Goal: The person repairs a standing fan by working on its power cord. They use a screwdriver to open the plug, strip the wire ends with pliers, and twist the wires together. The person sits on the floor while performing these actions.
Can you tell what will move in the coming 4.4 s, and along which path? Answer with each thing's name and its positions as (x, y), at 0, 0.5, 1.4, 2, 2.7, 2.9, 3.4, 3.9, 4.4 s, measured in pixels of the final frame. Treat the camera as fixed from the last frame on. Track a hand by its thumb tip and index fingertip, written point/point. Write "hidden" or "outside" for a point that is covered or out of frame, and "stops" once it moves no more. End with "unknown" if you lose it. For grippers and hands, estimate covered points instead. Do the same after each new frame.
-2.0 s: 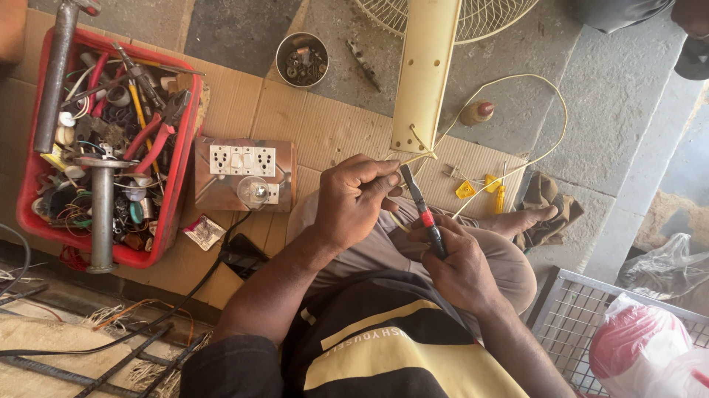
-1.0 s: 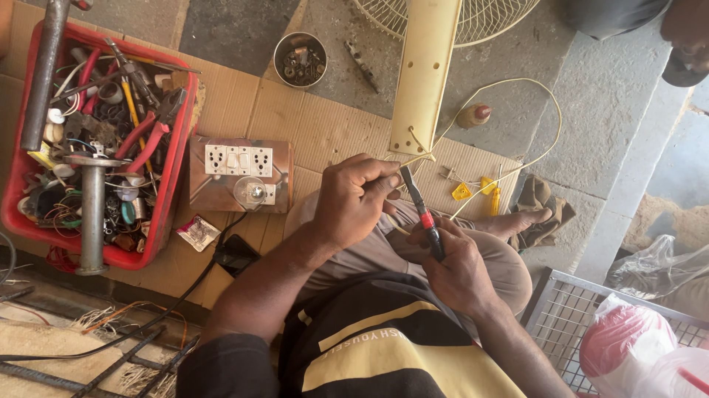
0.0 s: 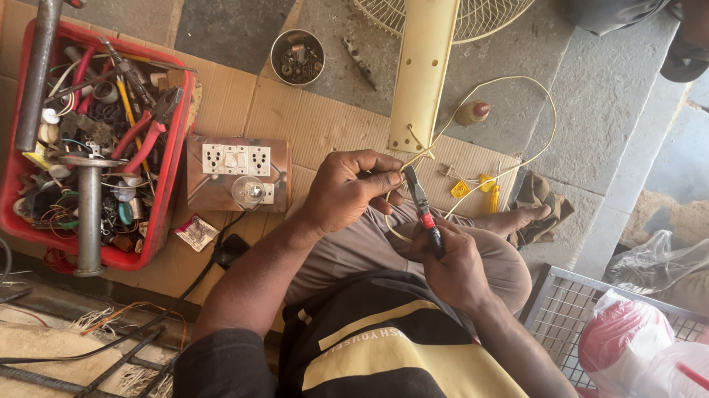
pliers with red and black handles: (425, 216) (415, 204) (385, 201) (404, 195) (397, 199) (396, 199) (403, 200) stops
cream fan power cord: (483, 185) (480, 185) (465, 181) (467, 185) (476, 191) stops
left hand: (396, 177)/(405, 173) (411, 195)/(389, 190) (382, 184)/(358, 194) (347, 164)/(350, 153) (354, 168)/(363, 160) (355, 166)/(362, 164) (356, 164)/(364, 165) (360, 164)/(368, 165) (364, 162)/(374, 163)
right hand: (422, 253)/(415, 249) (422, 233)/(418, 233) (388, 210)/(392, 213) (398, 232)/(396, 224) (405, 238)/(395, 228) (401, 242)/(394, 232) (402, 241)/(399, 225) (405, 247)/(395, 230) (403, 247)/(400, 231)

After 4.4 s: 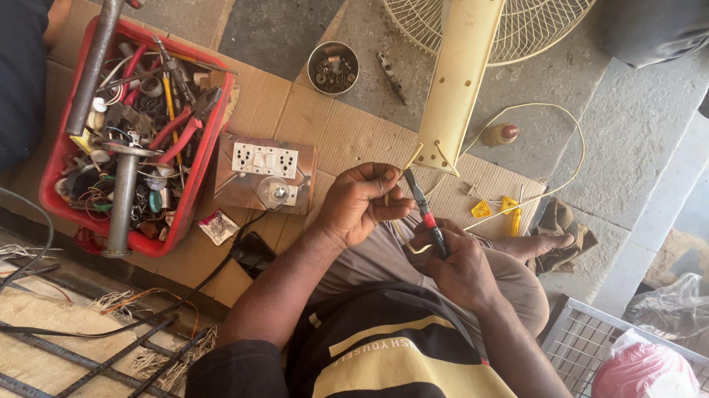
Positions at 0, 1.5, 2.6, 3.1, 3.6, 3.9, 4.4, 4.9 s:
pliers with red and black handles: (427, 216) (413, 216) (393, 218) (402, 208) (442, 214) (472, 177) (499, 171) (478, 206)
cream fan power cord: (501, 213) (502, 219) (493, 220) (492, 219) (509, 220) (525, 209) (531, 211) (514, 216)
left hand: (388, 173)/(397, 175) (408, 201)/(378, 205) (393, 201)/(365, 194) (387, 188)/(366, 189) (388, 191)/(396, 175) (427, 224)/(436, 212) (436, 231)/(449, 229) (420, 208)/(427, 198)
right hand: (419, 261)/(417, 245) (417, 234)/(421, 236) (397, 252)/(390, 251) (396, 249)/(397, 241) (442, 249)/(437, 237) (442, 219)/(451, 205) (470, 209)/(462, 203) (457, 239)/(452, 227)

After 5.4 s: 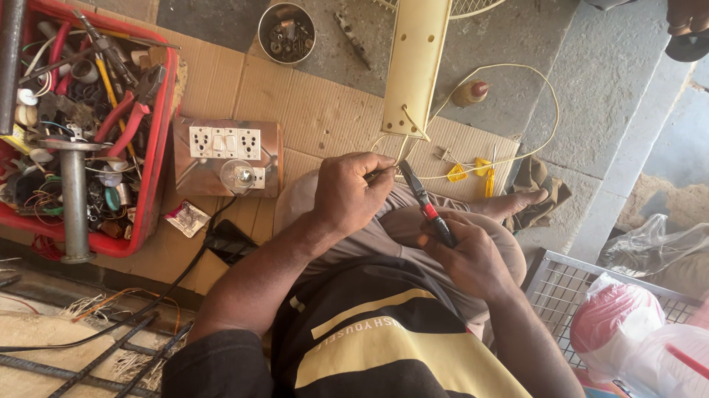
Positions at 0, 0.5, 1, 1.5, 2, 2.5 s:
right hand: (423, 241)/(424, 230) (423, 244)/(425, 231) (439, 249)/(425, 230) stops

